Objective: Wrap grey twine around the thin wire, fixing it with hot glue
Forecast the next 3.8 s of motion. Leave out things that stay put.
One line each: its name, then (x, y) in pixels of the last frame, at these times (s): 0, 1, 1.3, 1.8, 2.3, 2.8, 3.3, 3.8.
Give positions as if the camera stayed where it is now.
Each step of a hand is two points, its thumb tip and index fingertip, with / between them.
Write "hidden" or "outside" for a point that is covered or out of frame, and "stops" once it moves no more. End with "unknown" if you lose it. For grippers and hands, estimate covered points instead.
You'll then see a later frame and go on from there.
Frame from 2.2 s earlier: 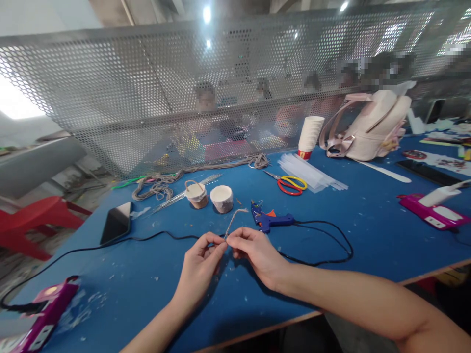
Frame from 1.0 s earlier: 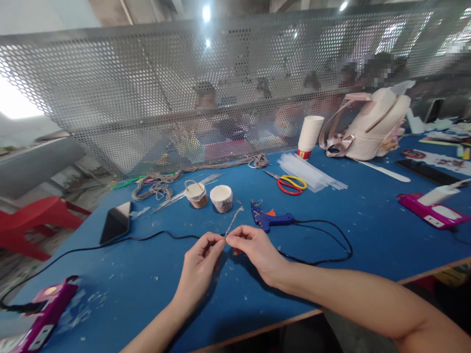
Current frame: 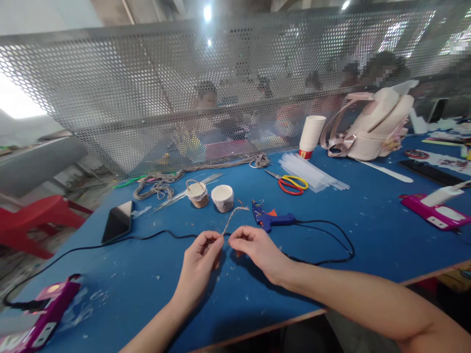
thin wire wrapped in grey twine: (230, 218) (224, 216) (222, 216) (220, 216) (225, 215) (227, 217) (229, 217) (231, 219)
blue hot glue gun: (269, 220) (264, 221) (269, 213) (258, 248) (252, 252) stops
right hand: (230, 242)/(231, 247) (279, 223)/(270, 219) (272, 224)/(269, 217) (260, 257)/(255, 253) (255, 261)/(254, 259) stops

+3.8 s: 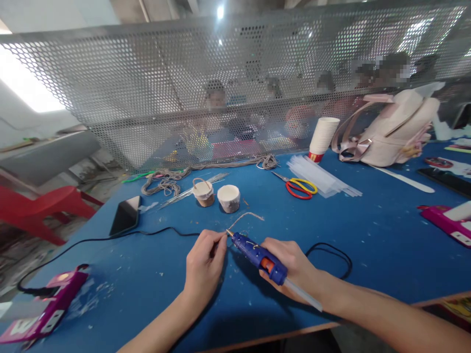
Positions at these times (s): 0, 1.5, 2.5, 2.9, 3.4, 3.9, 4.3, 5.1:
blue hot glue gun: (260, 258) (267, 258) (272, 216) stops
right hand: (263, 267)/(261, 263) (265, 266)/(264, 260) (253, 230)/(249, 228) (230, 239)/(231, 239) (233, 239)/(235, 241) (233, 237)/(236, 239) stops

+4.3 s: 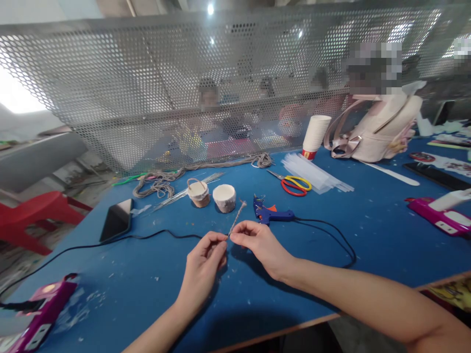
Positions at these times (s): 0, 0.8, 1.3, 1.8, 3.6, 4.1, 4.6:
thin wire wrapped in grey twine: (235, 219) (239, 218) (239, 218) (241, 217) (195, 223) (199, 214) (202, 207)
left hand: (226, 241)/(226, 242) (228, 241)/(229, 243) (227, 239)/(229, 242) (231, 242)/(231, 245) (199, 221)/(202, 221) unknown
right hand: (229, 237)/(234, 239) (230, 239)/(235, 238) (230, 239)/(234, 238) (230, 242)/(235, 240) (189, 250)/(196, 263) (75, 321)/(83, 318) outside/(94, 325)

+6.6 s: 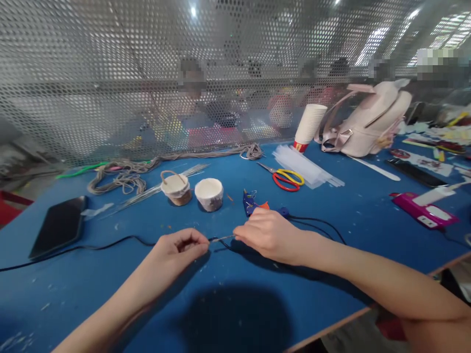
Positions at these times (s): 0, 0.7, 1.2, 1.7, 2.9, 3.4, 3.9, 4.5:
thin wire wrapped in grey twine: (221, 239) (218, 254) (219, 246) (222, 247) hidden (239, 234) stops
left hand: (212, 242)/(207, 252) (216, 257)/(214, 267) (209, 250)/(203, 264) (207, 255)/(199, 268) unknown
right hand: (237, 241)/(240, 240) (224, 266)/(235, 256) (233, 254)/(232, 248) (252, 252)/(247, 243) (252, 145)/(253, 142) (253, 128)/(254, 125) (258, 135)/(258, 132) (236, 143)/(237, 140)

